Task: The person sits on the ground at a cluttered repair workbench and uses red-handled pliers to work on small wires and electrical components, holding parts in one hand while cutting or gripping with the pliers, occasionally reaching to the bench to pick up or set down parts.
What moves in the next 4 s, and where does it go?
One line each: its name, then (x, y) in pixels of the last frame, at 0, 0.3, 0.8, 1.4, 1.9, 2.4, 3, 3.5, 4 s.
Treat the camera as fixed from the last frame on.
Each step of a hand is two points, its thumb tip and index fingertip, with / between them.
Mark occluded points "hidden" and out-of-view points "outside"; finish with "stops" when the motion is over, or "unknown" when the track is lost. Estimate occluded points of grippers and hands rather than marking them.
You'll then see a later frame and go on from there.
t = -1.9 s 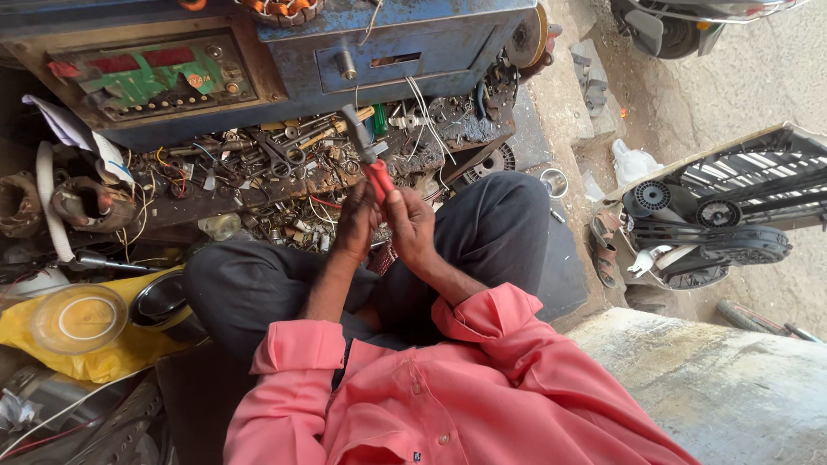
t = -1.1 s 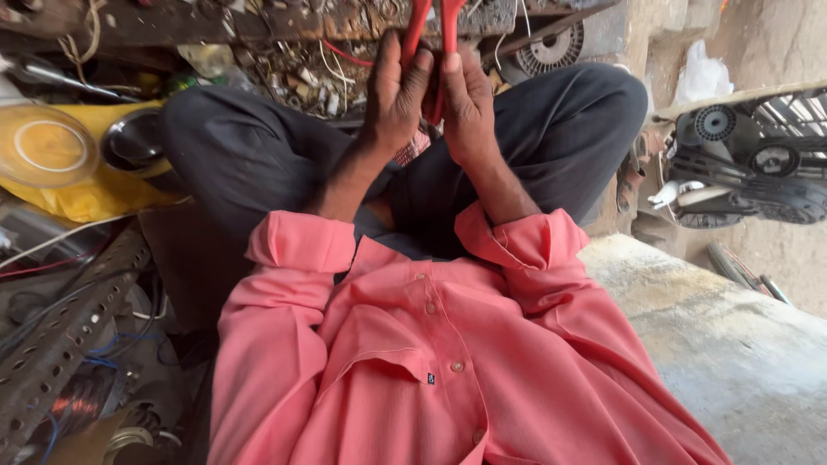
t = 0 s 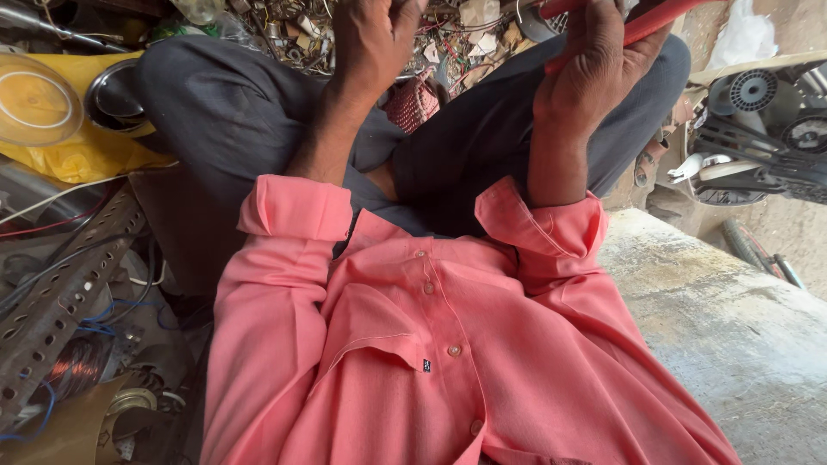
red-handled pliers: (640, 19) (581, 27) (550, 26) outside outside outside outside stops
right hand: outside (544, 4)/(565, 6) (524, 9)/(541, 3) (504, 19)/outside (480, 22)/outside (497, 24)/outside (503, 28)/outside stops

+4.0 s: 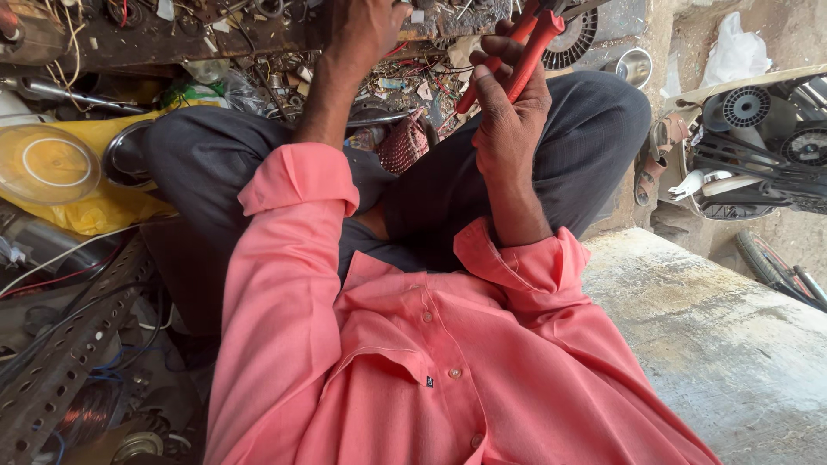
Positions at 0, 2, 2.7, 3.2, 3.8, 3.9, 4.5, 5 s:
red-handled pliers: (538, 26) (475, 61) (464, 55) (466, 51) (478, 26) (504, 17) (539, 14) (537, 18)
small metal component: hidden hidden hidden outside outside (431, 16) (447, 37) (460, 54)
left hand: (410, 10)/outside (442, 12)/(432, 40) (435, 2)/outside (443, 2)/outside (415, 1)/outside (421, 24)/(423, 11) (456, 63)/(464, 46) (446, 57)/(456, 41)
right hand: (481, 75)/(494, 44) (447, 103)/(474, 67) (417, 101)/(436, 88) (430, 83)/(436, 72) (442, 63)/(445, 50) (448, 67)/(451, 51) (465, 62)/(480, 34) (463, 61)/(479, 34)

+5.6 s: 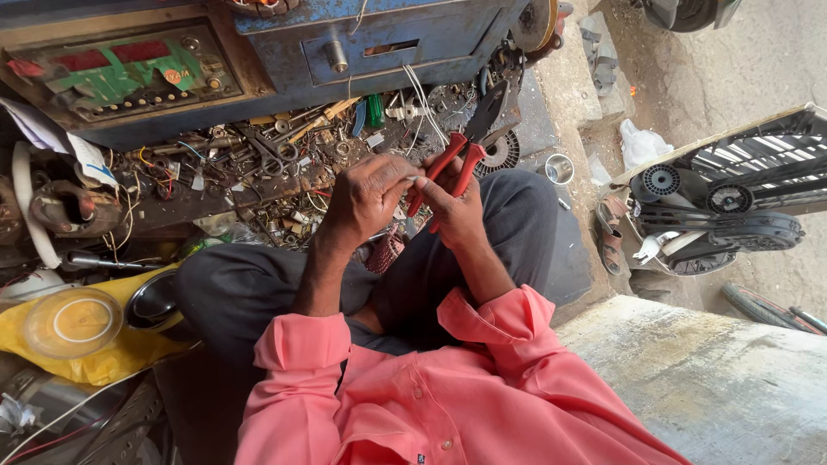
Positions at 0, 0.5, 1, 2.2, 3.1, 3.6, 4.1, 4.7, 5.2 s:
red-handled pliers: (467, 143) (469, 145) (408, 165) (411, 173) (423, 171) stops
small metal component: (413, 180) (413, 173) (387, 153) (394, 142) hidden hidden hidden hidden hidden
left hand: (411, 181)/(414, 168) (405, 177)/(403, 169) (378, 154)/(379, 147) (386, 148)/(385, 139) (393, 143)/(395, 149) (394, 144)/(398, 157) (400, 145)/(400, 153) (393, 147)/(393, 174) (401, 144)/(408, 167)
right hand: (423, 181)/(429, 161) (421, 181)/(430, 159) (397, 193)/(393, 178) (401, 200)/(399, 190) (408, 193)/(415, 182) (411, 189)/(419, 181) (410, 190)/(415, 166) (406, 191)/(423, 171) (416, 188)/(421, 173)

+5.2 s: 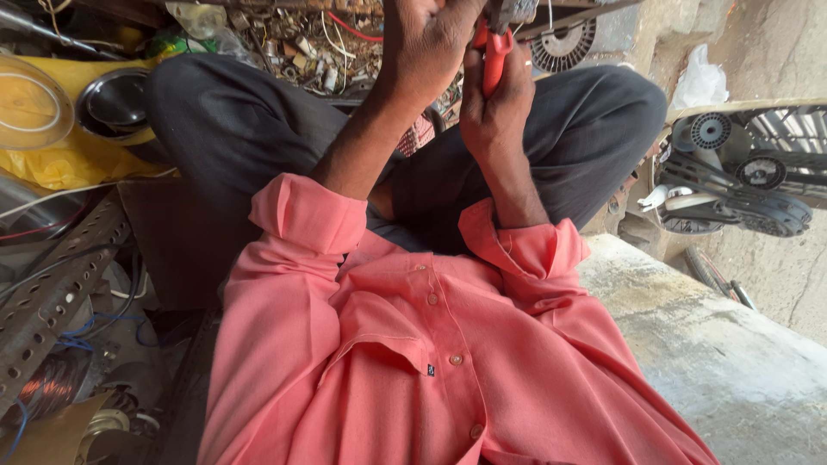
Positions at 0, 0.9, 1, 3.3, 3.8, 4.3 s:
red-handled pliers: (496, 39) (483, 38) (478, 37) (486, 34) (467, 36) (425, 13)
left hand: outside/(478, 21) outside outside unknown
right hand: (474, 54)/(488, 35) (437, 70)/(444, 61) (434, 64)/(441, 51) (458, 50)/(459, 36) (433, 64)/(462, 34) (400, 50)/(419, 22)

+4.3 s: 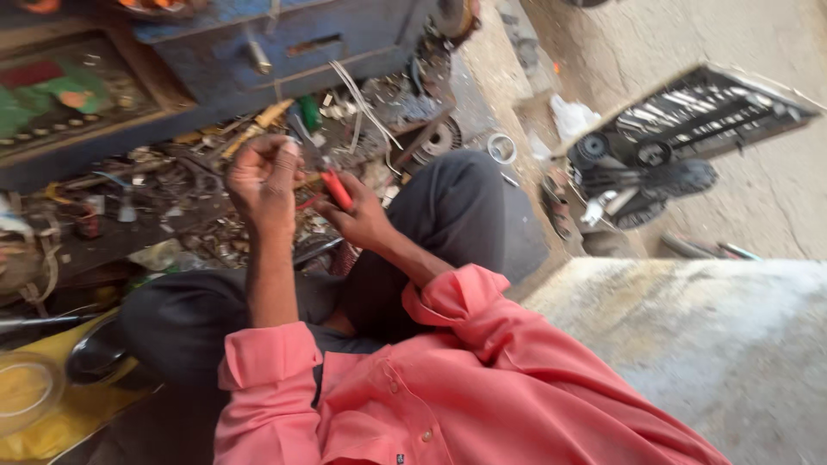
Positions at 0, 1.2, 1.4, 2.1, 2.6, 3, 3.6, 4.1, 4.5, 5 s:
red-handled pliers: (324, 174) (351, 170) (351, 171) (344, 177) (365, 165) stops
small metal component: (292, 149) (320, 136) (322, 136) (310, 143) (325, 131) hidden hidden hidden hidden hidden
left hand: (293, 145)/(288, 141) (310, 140)/(298, 136) (312, 141)/(288, 128) (310, 152)/(281, 135) (321, 140)/(309, 127) (319, 140)/(318, 137) (329, 139)/(328, 149) (328, 140)/(330, 151) (329, 142)/(333, 161) (329, 141)/(328, 156)
right hand: (318, 205)/(323, 181) (346, 199)/(347, 193) (344, 199)/(345, 186) (328, 221)/(344, 210) (356, 188)/(352, 175) (355, 193)/(353, 191) (350, 194)/(345, 180) (350, 191)/(346, 180) (350, 191)/(349, 182) (352, 191)/(352, 171)

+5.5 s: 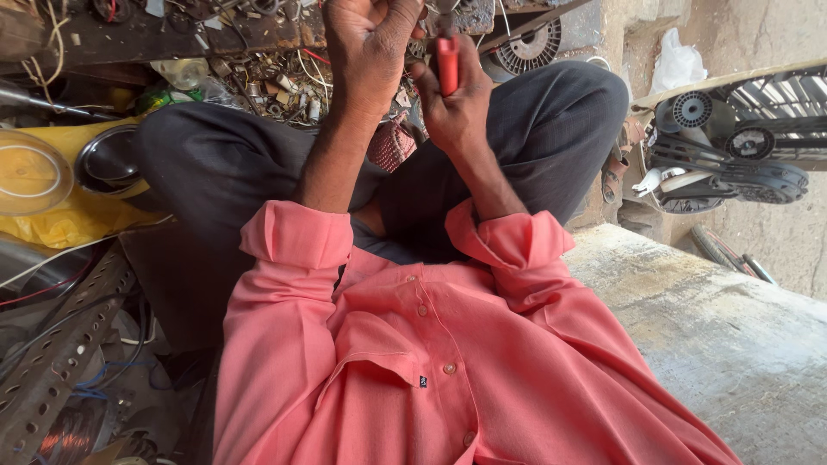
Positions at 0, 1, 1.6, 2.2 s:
red-handled pliers: (446, 43) (428, 38) (432, 40) (436, 48)
left hand: outside outside outside/(401, 23) outside/(412, 17)
right hand: (415, 66)/(437, 36) (407, 82)/(407, 61) (410, 79)/(411, 67) (394, 93)/(418, 37)

